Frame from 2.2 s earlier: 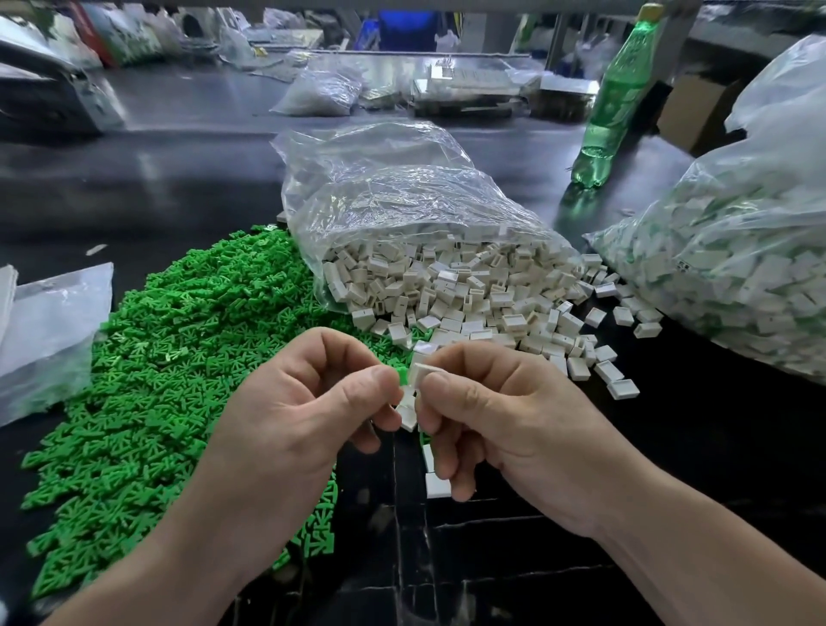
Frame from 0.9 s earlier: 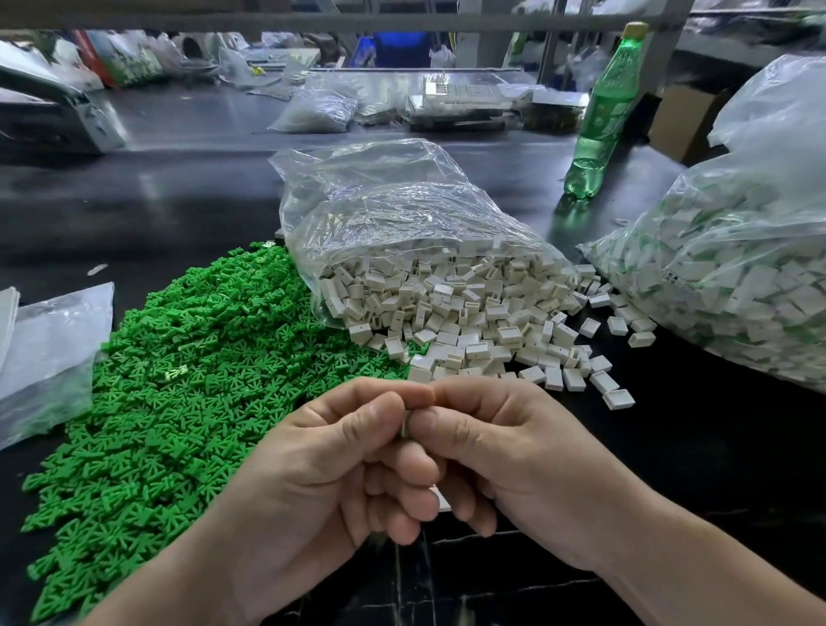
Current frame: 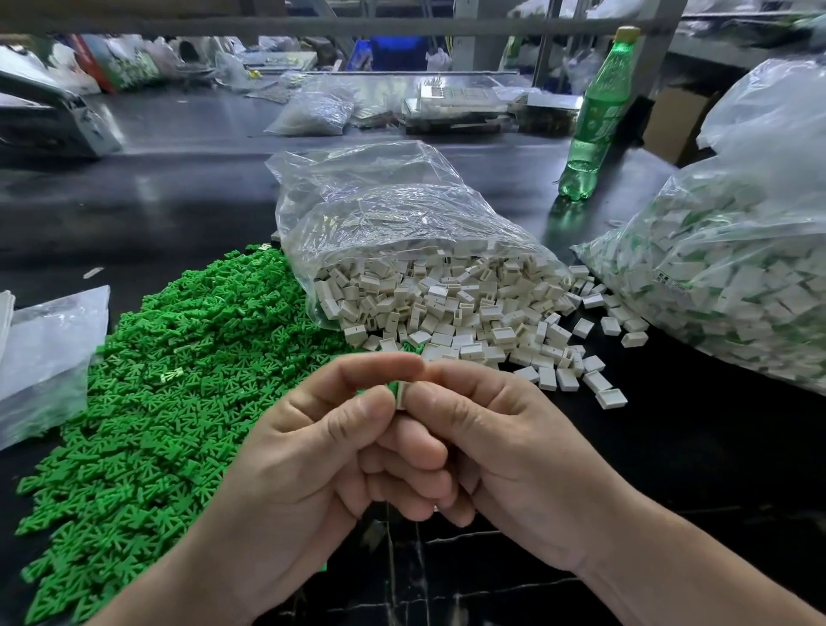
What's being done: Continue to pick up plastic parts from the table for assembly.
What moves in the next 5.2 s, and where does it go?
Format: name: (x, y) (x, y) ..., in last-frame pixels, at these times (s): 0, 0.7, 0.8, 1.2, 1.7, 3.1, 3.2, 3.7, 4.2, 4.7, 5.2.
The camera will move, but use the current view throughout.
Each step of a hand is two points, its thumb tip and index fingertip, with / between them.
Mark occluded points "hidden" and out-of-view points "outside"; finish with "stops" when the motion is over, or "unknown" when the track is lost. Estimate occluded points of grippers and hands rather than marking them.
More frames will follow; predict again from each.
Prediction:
white plastic housing: (401, 395) (486, 420) (478, 430) (475, 430) (456, 438) hidden hidden hidden hidden hidden hidden
white plastic housing: (430, 499) (430, 499) (433, 496) (399, 438) hidden (408, 395) (407, 395) (403, 404) (405, 404) (398, 420) (427, 398)
green plastic clip: (392, 388) (484, 422) (477, 432) (473, 431) hidden hidden hidden hidden hidden hidden hidden
green plastic clip: hidden hidden hidden hidden hidden (393, 392) (396, 393) (389, 405) (394, 405) (410, 394) (426, 383)
left hand: (392, 400)/(419, 370) (444, 515)/(432, 486) (440, 506)/(435, 493) (413, 439)/(419, 411) (401, 397)/(403, 426) (383, 404)/(387, 384) (391, 406)/(391, 388) (383, 391)/(402, 384) (391, 397)/(430, 380) (399, 420)/(422, 395) (410, 422)/(417, 398)
right hand: (403, 382)/(384, 428) (433, 376)/(441, 383) (425, 382)/(433, 395) (422, 386)/(426, 402) (382, 428)/(370, 414) (403, 404)/(412, 428) (406, 401)/(413, 428) (401, 405)/(401, 428) (410, 403)/(392, 418) (399, 416)/(396, 438) (404, 413)/(412, 438)

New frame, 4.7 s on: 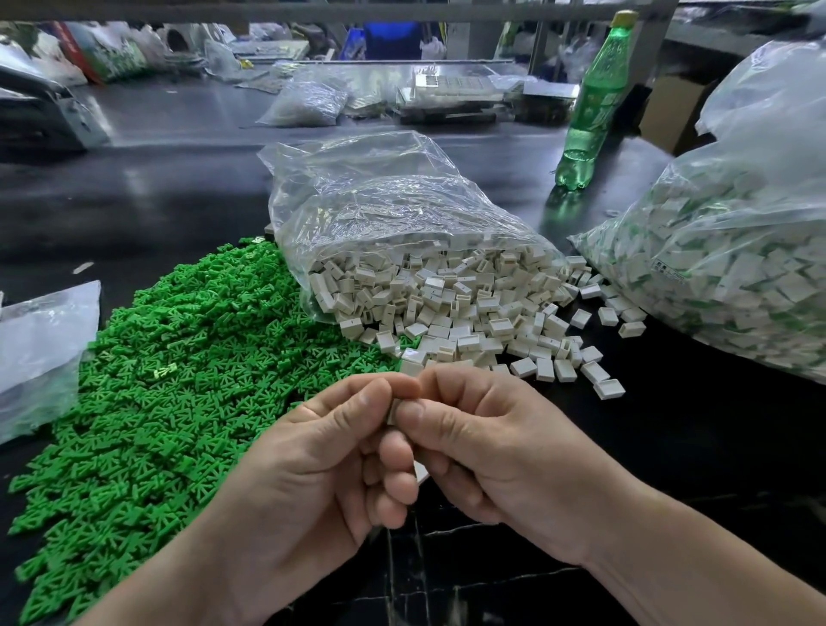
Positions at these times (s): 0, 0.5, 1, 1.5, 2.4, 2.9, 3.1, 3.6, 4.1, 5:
white plastic housing: hidden hidden (472, 416) (491, 418) (468, 437) hidden hidden hidden hidden hidden
white plastic housing: (394, 412) (422, 389) (450, 365) (481, 396) (452, 417) hidden hidden hidden hidden hidden
white plastic housing: hidden hidden (396, 424) (393, 424) (421, 389) (411, 392) (410, 393) (411, 392) (408, 381) (404, 391)
green plastic clip: (406, 386) (423, 374) (440, 362) hidden hidden hidden hidden hidden hidden hidden
left hand: (395, 411)/(418, 386) (406, 413)/(413, 390) (372, 372)/(391, 364) (418, 431)/(398, 417) (377, 391)/(345, 318) (347, 416)/(349, 413) (350, 400)/(353, 395) (369, 388)/(370, 390) (366, 369)/(359, 369) (380, 394)/(391, 401)
right hand: (395, 408)/(392, 430) (401, 405)/(408, 430) (450, 377)/(450, 383) (436, 355)/(439, 372) (413, 376)/(403, 411) (415, 379)/(403, 399) (411, 383)/(402, 400) (411, 381)/(404, 393) (406, 384)/(411, 411) (403, 391)/(403, 417)

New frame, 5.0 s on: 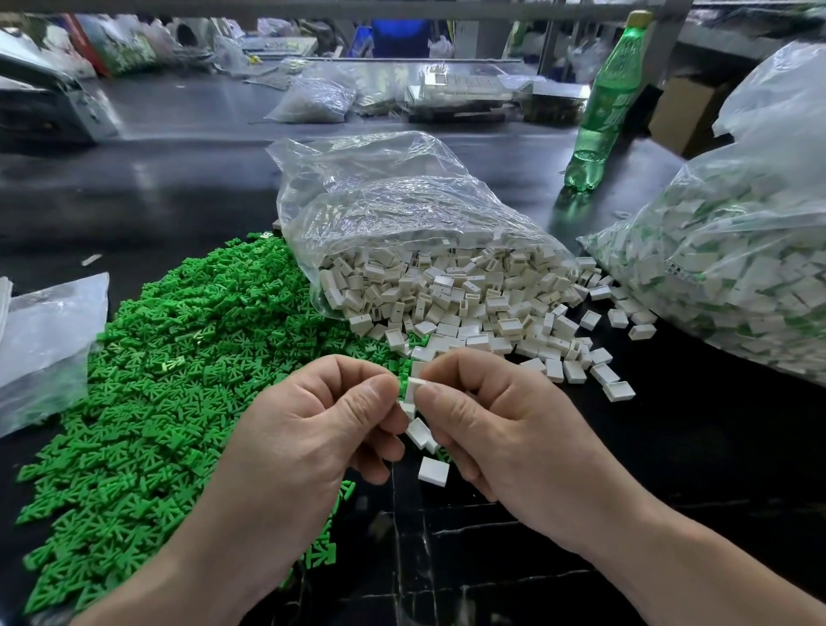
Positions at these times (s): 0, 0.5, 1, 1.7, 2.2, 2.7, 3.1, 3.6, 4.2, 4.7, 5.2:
white plastic housing: (416, 388) (414, 428) (398, 425) (364, 446) (436, 403) hidden hidden hidden hidden hidden hidden
white plastic housing: (434, 471) (434, 471) (434, 471) (434, 471) (434, 471) (434, 471) (434, 471) (434, 471) (428, 423) (424, 388) (417, 394)
green plastic clip: (403, 386) (395, 405) (387, 425) (354, 447) (422, 403) hidden hidden hidden hidden hidden hidden
left hand: (393, 391)/(402, 398) (401, 417)/(405, 431) (325, 327)/(400, 377) (350, 328)/(435, 368) (410, 407)/(407, 395) (403, 465)/(370, 453) (388, 443)/(366, 444) (400, 396)/(390, 393) (386, 390)/(380, 369) (382, 396)/(396, 376) (400, 397)/(397, 379)
right hand: (415, 389)/(414, 415) (409, 420)/(420, 444) (387, 427)/(406, 464) (369, 426)/(385, 464) (440, 403)/(443, 410) (399, 458)/(416, 438) (407, 456)/(417, 457) (436, 400)/(428, 406) (409, 410)/(411, 414) (425, 411)/(401, 382) (418, 381)/(429, 436)

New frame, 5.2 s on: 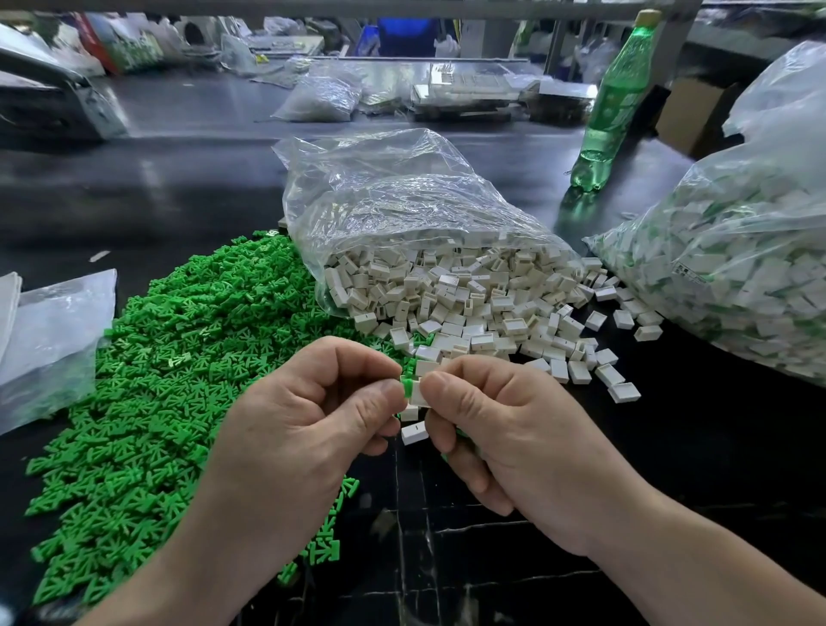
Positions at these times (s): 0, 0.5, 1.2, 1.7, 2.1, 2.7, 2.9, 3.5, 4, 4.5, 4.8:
white plastic housing: (421, 392) (418, 398) (413, 386) (420, 384) (425, 383) (493, 393) hidden hidden hidden hidden hidden
white plastic housing: (409, 413) hidden hidden hidden hidden (402, 417) (410, 408) (439, 375) (445, 381) (441, 378) (427, 383)
green plastic clip: hidden hidden hidden hidden hidden hidden hidden hidden hidden (372, 379) (401, 391)
left hand: (404, 395)/(401, 377) (396, 380)/(421, 373) (398, 381)/(443, 366) (396, 374)/(446, 401) (397, 370)/(429, 361) (418, 419)/(401, 418) (406, 394)/(393, 399) (401, 385)/(392, 368) (368, 415)/(359, 398) (375, 387)/(369, 376) (389, 398)/(394, 385)
right hand: (423, 379)/(433, 434) (422, 378)/(423, 433) (418, 369)/(390, 399) (423, 395)/(381, 413) (436, 366)/(416, 405) (453, 356)/(463, 385) (437, 372)/(451, 404) (421, 385)/(410, 376) (433, 380)/(427, 389) (437, 386)/(447, 392) (424, 389)/(428, 398)

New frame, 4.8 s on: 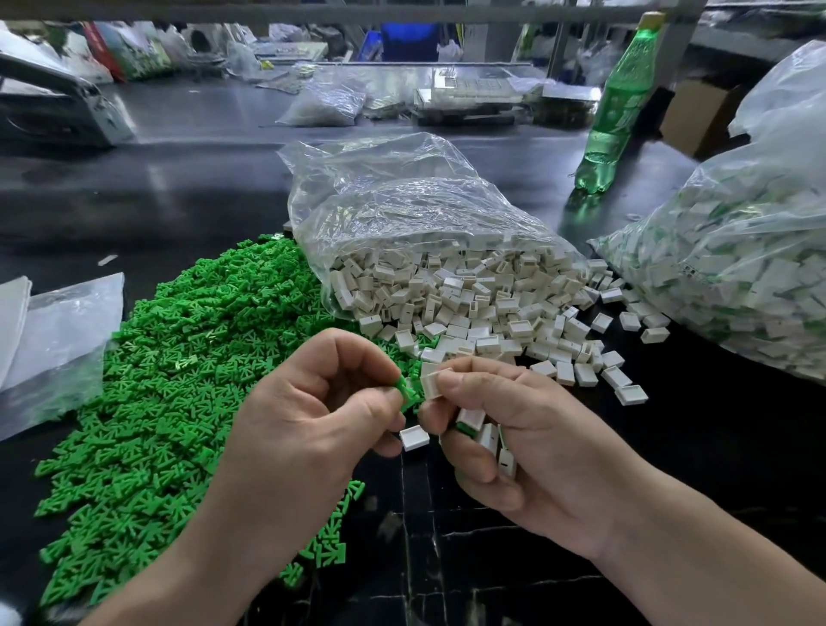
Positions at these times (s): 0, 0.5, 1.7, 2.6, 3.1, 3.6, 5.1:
white plastic housing: (432, 385) (425, 399) (435, 385) (421, 391) (424, 390) (415, 390) (501, 406)
left hand: (395, 399)/(400, 387) (407, 383)/(418, 378) (427, 408)/(425, 379) (414, 383)/(452, 363) (408, 377)/(455, 354) (389, 365)/(451, 356) (427, 445)/(406, 440)
right hand: (430, 390)/(434, 400) (418, 407)/(410, 409) (434, 384)/(428, 412) (426, 387)/(409, 419) (432, 383)/(401, 413) (422, 380)/(394, 412) (453, 362)/(469, 374)

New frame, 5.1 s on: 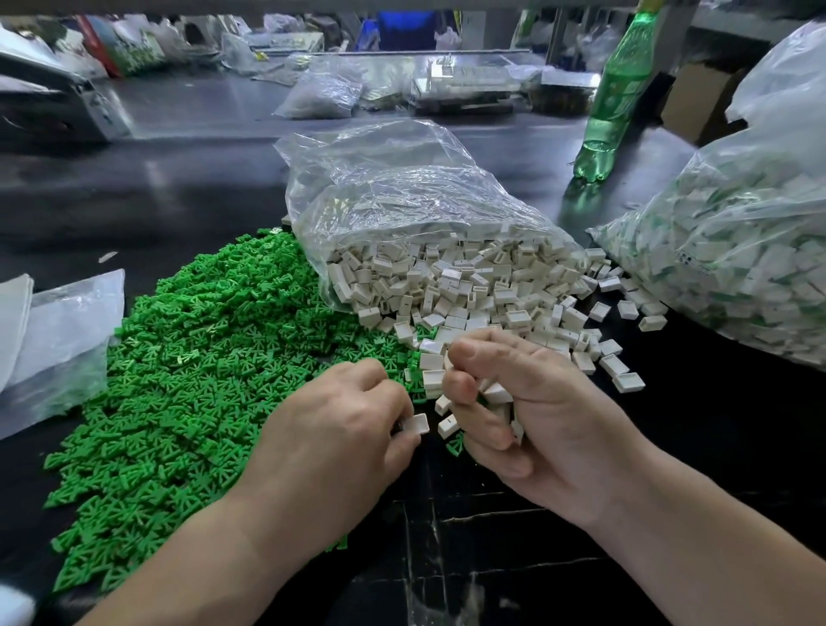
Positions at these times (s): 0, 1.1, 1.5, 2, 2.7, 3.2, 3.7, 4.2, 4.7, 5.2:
white plastic housing: (417, 423) (438, 371) (432, 376) (431, 371) (424, 385) (419, 394) (409, 388) (437, 383) (466, 377) (495, 371)
green plastic clip: hidden hidden hidden (383, 368) (417, 381) (411, 395) (403, 389) (429, 388) (457, 387) (485, 385)
left hand: (425, 433)/(405, 429) (378, 407)/(365, 383) (370, 372)/(374, 363) (374, 372)/(381, 356) (423, 393)/(419, 384) (420, 383)/(449, 373) (407, 381)/(434, 368) (425, 389)/(441, 368) (419, 373)/(441, 361) (425, 415)/(416, 380)
right hand: (449, 352)/(465, 363) (438, 373)/(449, 381) (430, 375)/(439, 380) (434, 371)/(436, 381) (425, 381)/(426, 395) (426, 390)/(403, 402) (417, 386)/(395, 405) (420, 383)/(401, 406) (419, 375)/(391, 394) (495, 325)/(486, 348)

